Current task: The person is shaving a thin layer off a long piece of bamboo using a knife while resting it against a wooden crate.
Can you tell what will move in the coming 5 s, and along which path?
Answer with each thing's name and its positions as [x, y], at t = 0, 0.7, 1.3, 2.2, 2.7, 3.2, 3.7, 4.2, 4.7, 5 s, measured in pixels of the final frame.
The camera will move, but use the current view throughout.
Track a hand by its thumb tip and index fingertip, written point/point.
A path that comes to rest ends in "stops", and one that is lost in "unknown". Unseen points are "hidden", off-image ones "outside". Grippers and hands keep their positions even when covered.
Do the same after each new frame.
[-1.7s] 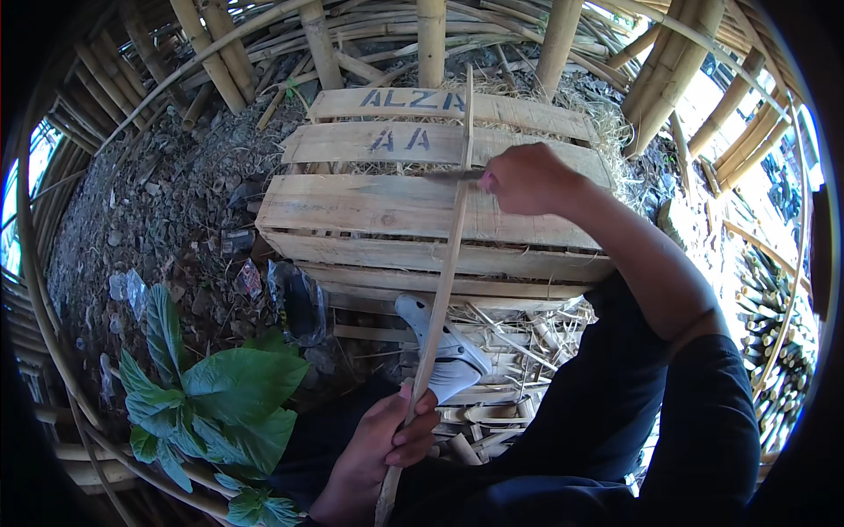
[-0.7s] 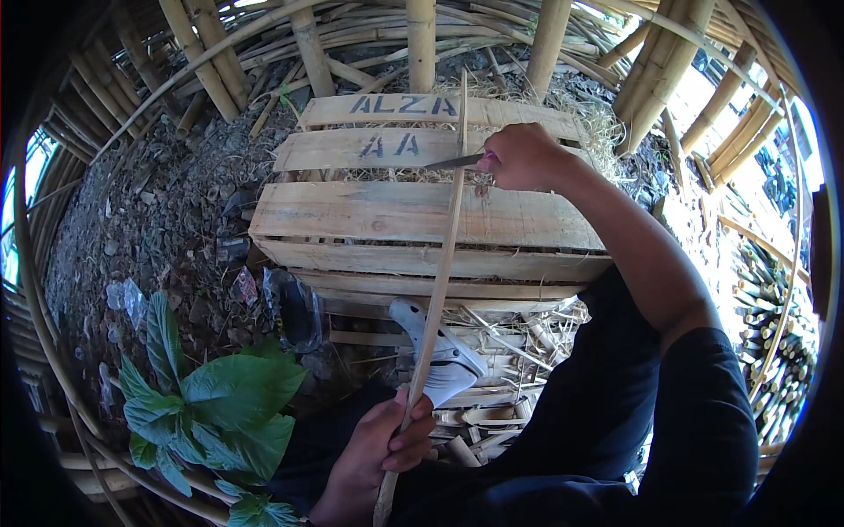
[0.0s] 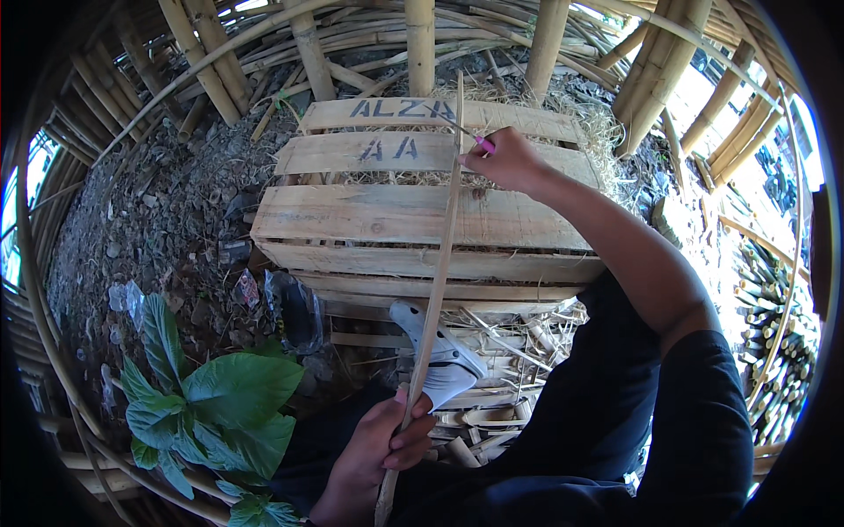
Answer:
long thin bamboo strip: [439, 279] [439, 283] [420, 265] [434, 273] [432, 274] [430, 270] [425, 272] [456, 259] [448, 271] [448, 286]
knife with pink handle: [472, 136] [520, 85] [552, 70] [418, 284] [417, 280] [412, 285] [406, 277] [464, 191] [445, 208] [451, 180]
left hand: [398, 386]/[419, 417] [400, 390]/[418, 419] [386, 378]/[404, 404] [398, 370]/[427, 367] [400, 370]/[414, 372] [406, 374]/[418, 380] [407, 379]/[411, 389] [368, 366]/[364, 346] [411, 385]/[432, 364] [394, 370]/[421, 359]
right hand: [465, 163]/[480, 166] [506, 116]/[511, 121] [525, 99]/[534, 100] [427, 308]/[459, 320] [427, 303]/[457, 312] [427, 309]/[456, 316] [420, 308]/[451, 326] [467, 222]/[481, 246] [455, 234]/[473, 253] [451, 210]/[465, 235]

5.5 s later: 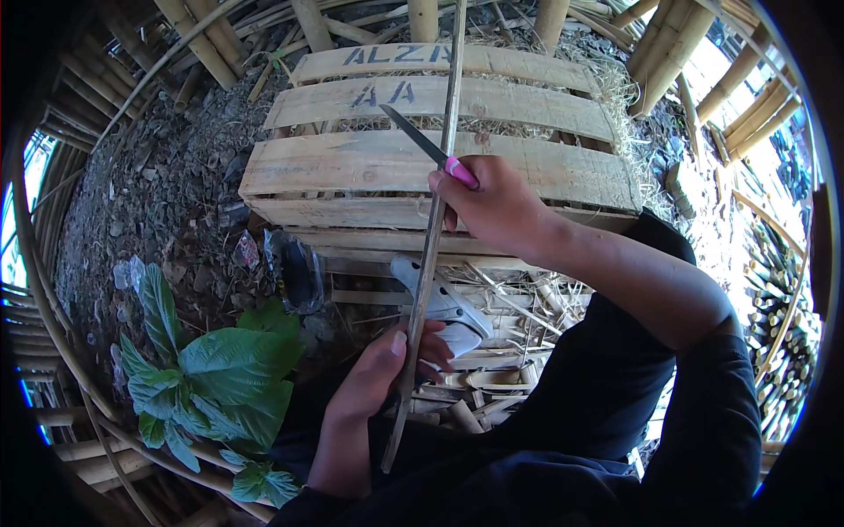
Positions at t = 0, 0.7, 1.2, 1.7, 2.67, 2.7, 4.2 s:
long thin bamboo strip: [434, 231] [399, 225] [372, 236] [364, 243] [381, 243] [377, 245] [395, 243]
knife with pink handle: [437, 154] [393, 313] [374, 305] [361, 314] [373, 281] [367, 276] [386, 285]
left hand: [399, 333]/[437, 326] [372, 328]/[396, 355] [356, 333]/[384, 356] [354, 325]/[379, 350] [357, 330]/[385, 356] [356, 329]/[383, 355] [368, 324]/[394, 352]
right hand: [436, 177]/[453, 209] [411, 278]/[446, 282] [398, 285]/[432, 296] [389, 285]/[416, 291] [387, 279]/[420, 282] [388, 269]/[420, 273] [407, 264]/[435, 268]

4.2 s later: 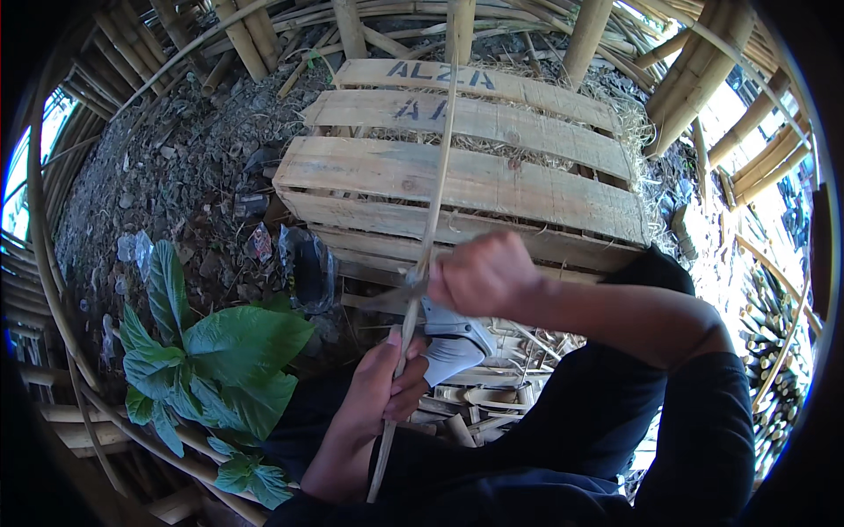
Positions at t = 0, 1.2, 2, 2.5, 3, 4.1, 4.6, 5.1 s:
long thin bamboo strip: [426, 253] [421, 253] [407, 258] [407, 253] [436, 262] [447, 256] [448, 237] [438, 250]
knife with pink handle: [411, 291] [407, 269] [417, 235] [443, 211] [432, 221] [468, 182] [440, 236] [432, 245]
left hand: [391, 326]/[412, 356] [385, 332]/[406, 363] [381, 326]/[401, 355] [385, 342]/[402, 364] [393, 354]/[429, 369] [407, 379]/[441, 350] [404, 343]/[448, 347] [410, 335]/[436, 361]
right hand: [434, 274]/[459, 281] [433, 249]/[467, 262] [436, 219]/[467, 235] [432, 229]/[471, 256] [429, 238]/[464, 266] [457, 204]/[464, 229] [437, 256]/[449, 283] [430, 271]/[453, 286]

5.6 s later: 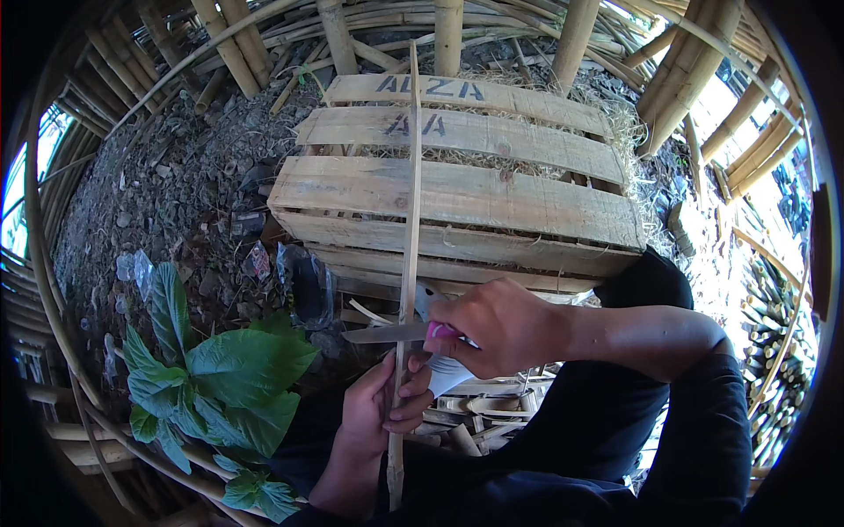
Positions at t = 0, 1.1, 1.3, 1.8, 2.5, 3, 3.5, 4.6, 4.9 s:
long thin bamboo strip: [410, 263] [413, 267] [417, 266] [416, 264] [425, 261] [429, 266] [407, 268] stops
knife with pink handle: [411, 332] [398, 334] [397, 340] [402, 331] [411, 276] [415, 266] [398, 325] [397, 288] [394, 301]
left hand: [386, 350]/[412, 367] [390, 358]/[407, 384] [392, 360]/[410, 388] [392, 360]/[408, 388] [395, 368]/[413, 399] [397, 368]/[415, 397] [386, 361]/[405, 388] stops
right hand: [442, 344]/[450, 333] [421, 307]/[456, 324] [417, 308]/[455, 319] [424, 327]/[463, 341] [441, 279]/[470, 293] [428, 289]/[465, 303] [420, 319]/[457, 334] [419, 286]/[457, 304] [416, 304]/[453, 318]

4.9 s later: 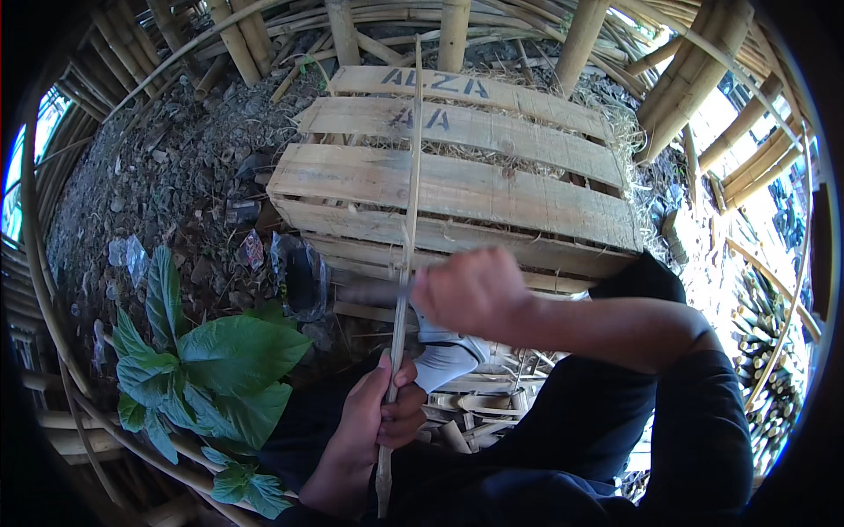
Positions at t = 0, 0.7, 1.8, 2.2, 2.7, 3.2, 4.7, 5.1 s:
long thin bamboo strip: [406, 261] [421, 257] [421, 248] [423, 248] [416, 255] stops
knife with pink handle: [394, 291] [400, 316] [413, 255] [415, 266] [394, 326] [407, 322] [402, 342] [425, 243]
left hand: [384, 354]/[401, 382] [390, 360]/[407, 390] [389, 356]/[407, 387] [392, 350]/[412, 384] [385, 341]/[400, 362] [388, 330]/[405, 346] [393, 355]/[402, 377] [390, 355]/[399, 380]
right hand: [417, 296]/[453, 311] [434, 280]/[467, 297] [431, 258]/[475, 277] [406, 287]/[447, 298] [403, 337]/[444, 331] [424, 336]/[456, 324] [430, 302]/[462, 323] [447, 247]/[472, 272]

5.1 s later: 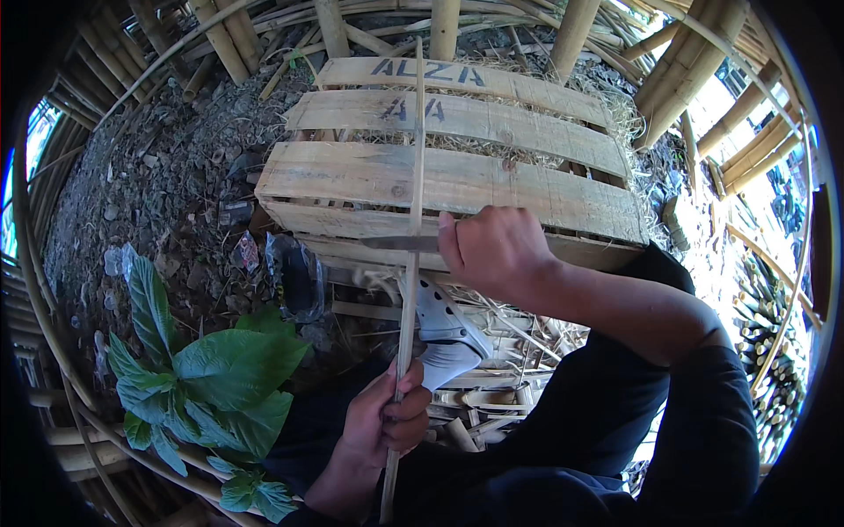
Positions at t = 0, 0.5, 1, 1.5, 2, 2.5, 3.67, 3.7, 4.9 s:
long thin bamboo strip: [413, 261] [416, 265] [418, 266] [416, 270] [438, 261] stops
knife with pink handle: [421, 244] [409, 309] [405, 307] [405, 295] [414, 274] [418, 267] [412, 277] [413, 277] [408, 348]
left hand: [390, 362]/[400, 387] [391, 360]/[405, 383] [393, 360]/[407, 382] [391, 352]/[431, 359] [351, 337]/[382, 331] [398, 376]/[402, 377] [331, 331]/[380, 337] [332, 329]/[383, 335] [400, 356]/[422, 384]
right hand: [443, 248]/[471, 273] [425, 293]/[466, 311] [423, 293]/[461, 310] [412, 313]/[463, 309] [430, 295]/[453, 305] [434, 286]/[451, 292] [436, 293]/[452, 298] [436, 294]/[452, 299] [433, 352]/[461, 343]

